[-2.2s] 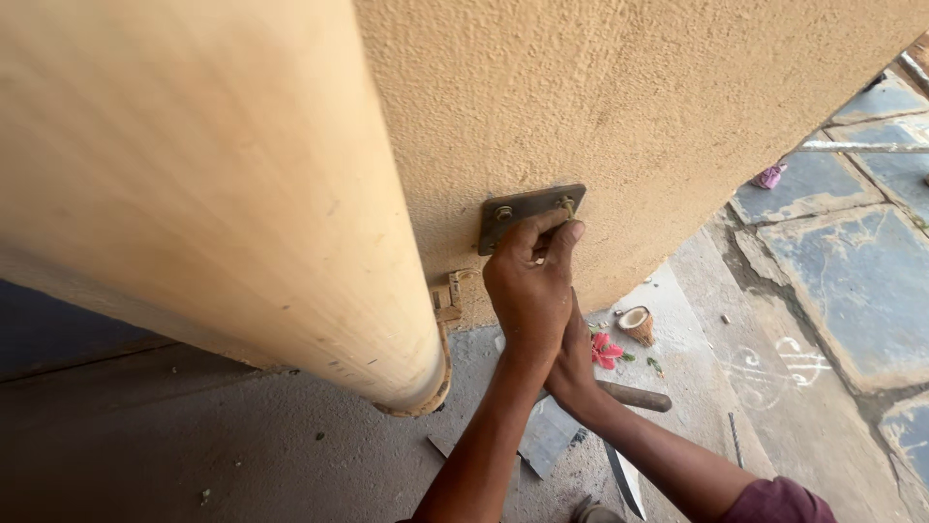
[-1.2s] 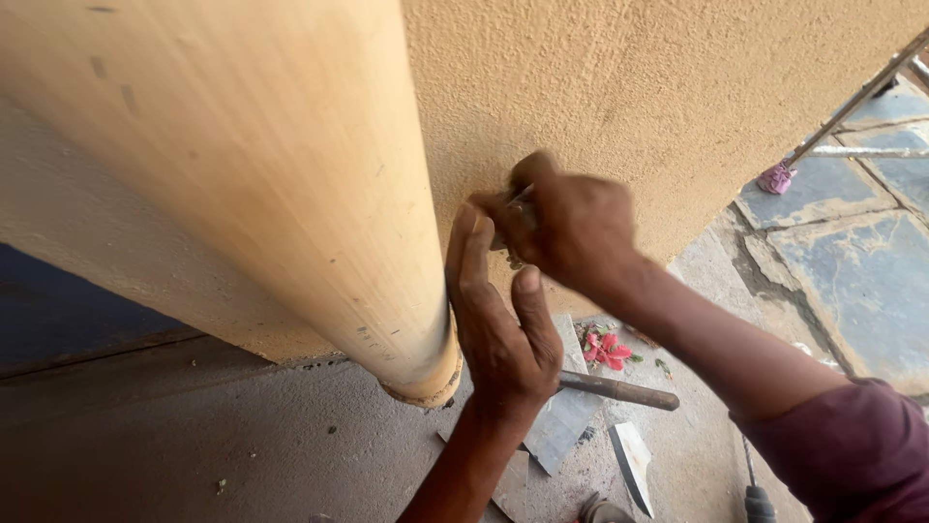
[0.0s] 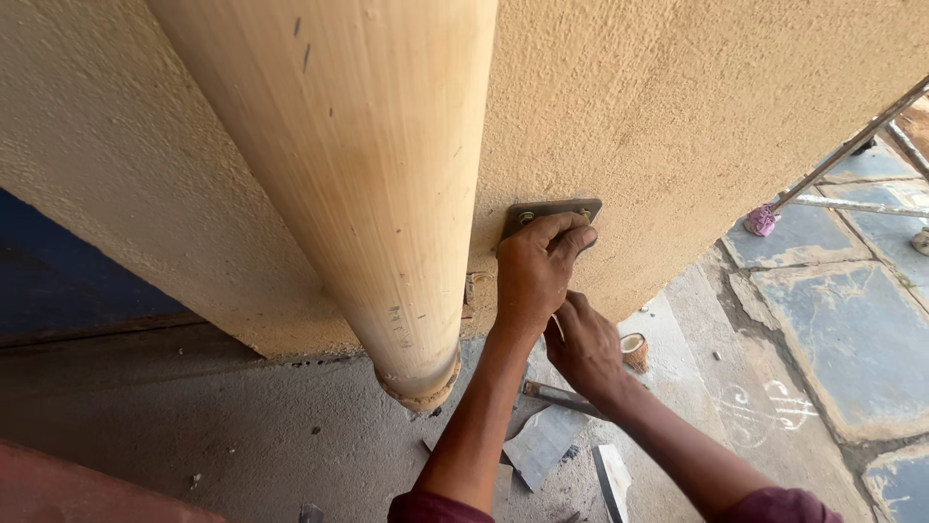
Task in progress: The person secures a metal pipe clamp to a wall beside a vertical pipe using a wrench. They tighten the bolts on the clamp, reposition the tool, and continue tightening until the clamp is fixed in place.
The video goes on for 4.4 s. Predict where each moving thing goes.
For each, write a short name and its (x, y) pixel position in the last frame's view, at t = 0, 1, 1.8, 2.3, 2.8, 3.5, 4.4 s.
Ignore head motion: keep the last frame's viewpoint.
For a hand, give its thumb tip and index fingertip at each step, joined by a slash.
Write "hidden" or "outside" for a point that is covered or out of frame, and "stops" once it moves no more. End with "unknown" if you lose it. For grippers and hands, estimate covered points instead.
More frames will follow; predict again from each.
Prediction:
steel open-ended wrench: (557, 320) (568, 187) (577, 266) (572, 264) (550, 253) (644, 207) (558, 328)
left hand: (593, 230)/(586, 221) (540, 255)/(507, 219) (586, 230)/(579, 223) (585, 226)/(576, 217) (515, 233)/(513, 232) (594, 241)/(584, 244) (587, 231)/(578, 224)
right hand: (546, 323)/(553, 297) (551, 193)/(572, 195) (564, 297)/(567, 298) (555, 310)/(553, 297) (526, 309)/(527, 290) (669, 176)/(671, 199) (548, 324)/(553, 309)

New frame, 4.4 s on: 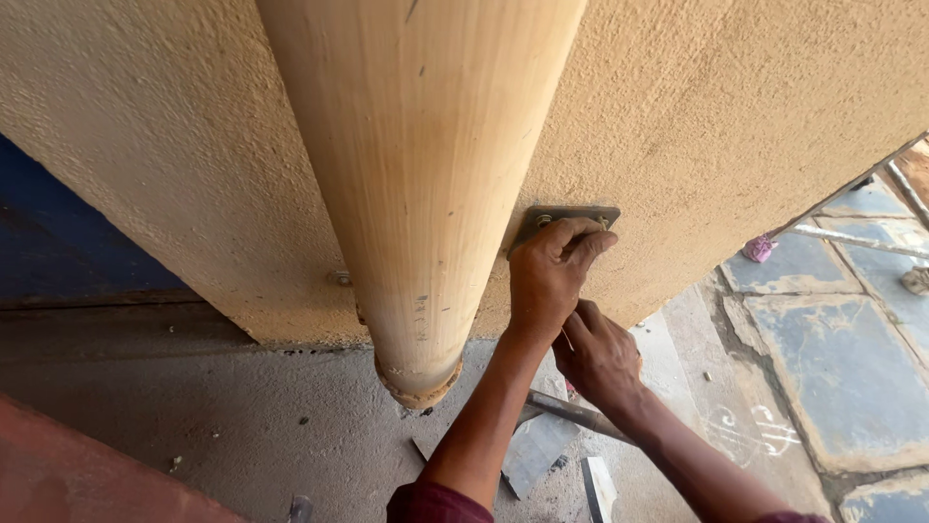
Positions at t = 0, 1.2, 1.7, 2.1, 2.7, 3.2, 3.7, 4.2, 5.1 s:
steel open-ended wrench: (568, 334) (584, 263) (605, 261) (622, 260) (592, 279) (584, 278) (572, 257) (634, 264) (639, 344)
left hand: (613, 238)/(603, 231) (591, 230)/(595, 216) (568, 320)/(552, 283) (614, 246)/(611, 242) (606, 241)/(601, 236) (600, 239)/(598, 232) (546, 302)/(521, 257) (583, 283)/(565, 261) (619, 213)/(624, 232)
right hand: (558, 329)/(564, 315) (551, 314)/(560, 304) (601, 180)/(616, 197) (651, 251)/(618, 263) (572, 325)/(592, 292) (571, 317)/(574, 302) (520, 314)/(525, 289) (678, 245)/(673, 260) (667, 322)/(663, 328)

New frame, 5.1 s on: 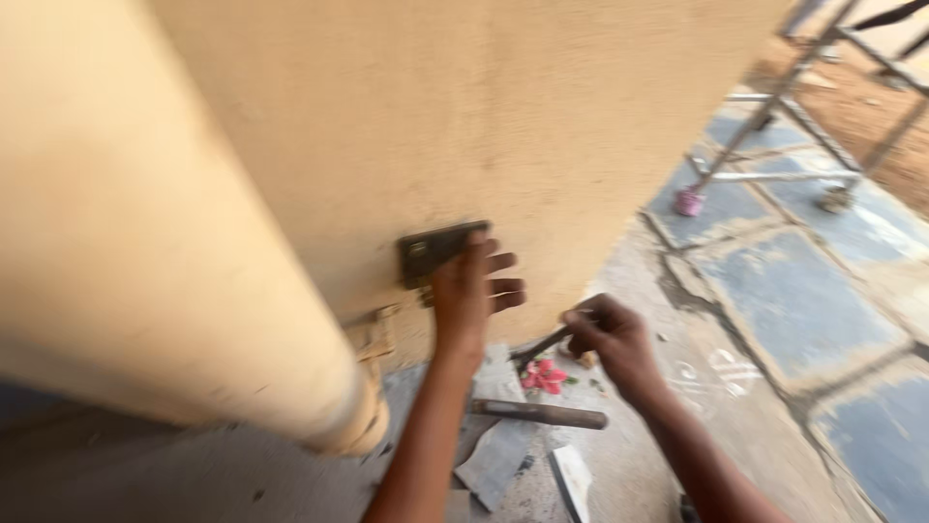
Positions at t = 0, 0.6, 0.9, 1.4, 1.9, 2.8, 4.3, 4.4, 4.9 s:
steel open-ended wrench: (553, 338) (637, 402) (645, 407) (661, 415) (628, 398) (459, 410) hidden hidden hidden
left hand: (481, 229)/(500, 241) (448, 252)/(451, 267) (436, 247)/(444, 253) (477, 246)/(484, 261) (482, 268)/(486, 293) (477, 285)/(488, 302) (482, 300)/(493, 320) (499, 295)/(498, 319) (497, 291)/(501, 325)
right hand: (572, 312)/(572, 317) (639, 383)/(646, 389) (691, 448)/(696, 467) (648, 398)/(666, 404) (616, 377)/(637, 378) (477, 313)/(462, 322) (468, 329)/(476, 336) (468, 326)/(477, 341) (478, 329)/(476, 335)

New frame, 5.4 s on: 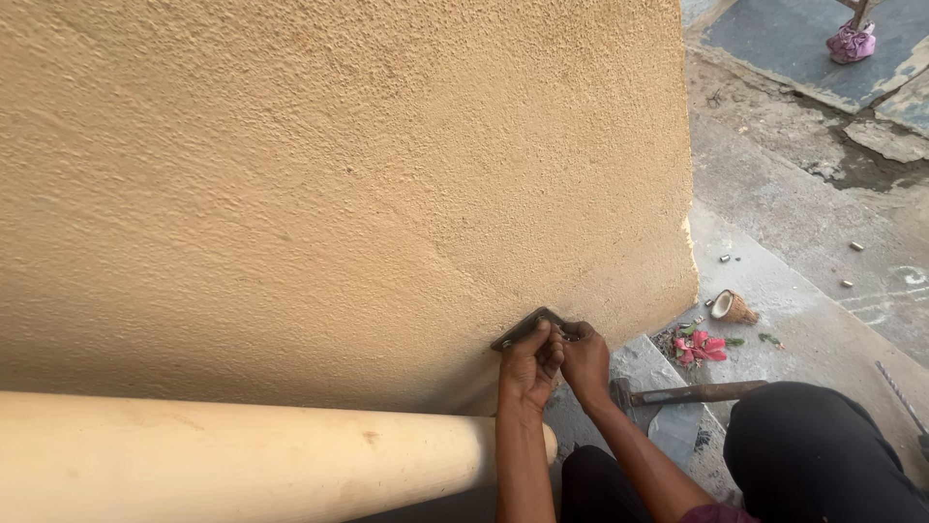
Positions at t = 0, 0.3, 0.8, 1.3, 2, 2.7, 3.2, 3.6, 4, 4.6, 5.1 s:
left hand: (549, 315)/(556, 320) (536, 328)/(560, 326) (540, 322)/(559, 331) (540, 325)/(562, 332) (531, 322)/(549, 326) (543, 315)/(553, 333) (531, 316)/(547, 320) (526, 327)/(549, 323) (541, 328)/(550, 346) (519, 334)/(539, 323) (540, 329)/(559, 345)

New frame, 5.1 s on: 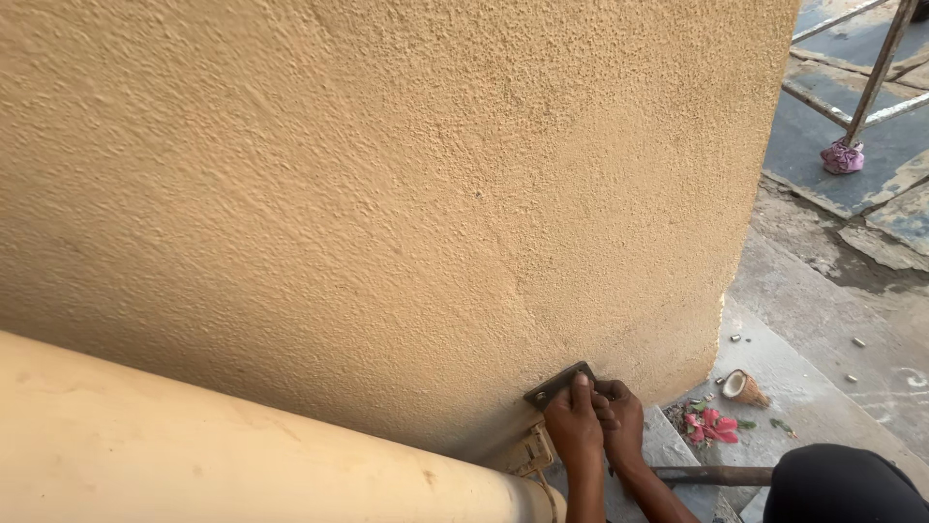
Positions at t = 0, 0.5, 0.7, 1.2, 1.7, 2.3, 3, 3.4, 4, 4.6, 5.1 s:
steel open-ended wrench: hidden hidden hidden hidden hidden hidden hidden hidden hidden (661, 354) (519, 362)
brass anchor bolt: hidden hidden hidden hidden hidden hidden hidden (566, 345) (566, 345) (566, 345) (534, 365)
left hand: (579, 371)/(597, 390) (578, 366)/(589, 374) (572, 361)/(572, 367) (580, 347)/(597, 351) (588, 349)/(580, 350) (613, 353)/(602, 355) (651, 353)/(625, 354) (570, 384)/(548, 389) (539, 367)/(560, 370) (542, 363)/(577, 362) (543, 353)/(570, 351)
right hand: (587, 388)/(589, 392) (587, 383)/(587, 383) (583, 374)/(586, 372) (568, 360)/(580, 374) (573, 357)/(585, 370) (565, 351)/(578, 363) (547, 347)/(560, 357) (572, 358)/(584, 362) (569, 364)/(591, 359) (686, 350)/(677, 335) (509, 354)/(499, 333)

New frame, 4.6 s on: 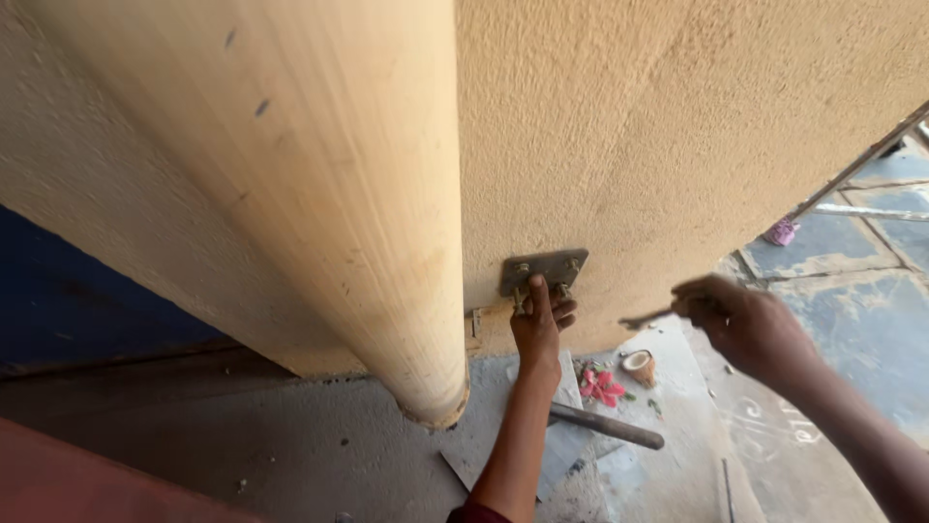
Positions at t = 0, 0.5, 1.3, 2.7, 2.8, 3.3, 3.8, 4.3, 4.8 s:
steel open-ended wrench: (660, 314) (593, 246) (569, 249) (564, 242) (571, 243) (578, 289) (551, 295) (572, 274) (614, 244)
brass anchor bolt: (575, 264) (580, 264) (582, 259) (570, 259) (576, 262) (594, 256) (575, 252) (589, 256) (563, 263)
left hand: (538, 285)/(558, 301) (545, 275)/(559, 289) (546, 273)/(553, 282) (546, 267)/(557, 275) (548, 268)/(557, 277) (558, 273)/(567, 277) (554, 291)/(559, 276) (556, 281)/(556, 277) (553, 275)/(566, 281)
right hand: (690, 315)/(682, 303) (594, 232)/(584, 212) (565, 228)/(559, 225) (558, 225)/(550, 223) (570, 223)/(565, 218) (567, 331)/(559, 334) (534, 323)/(550, 334) (529, 318)/(530, 320) (609, 251)/(627, 236)

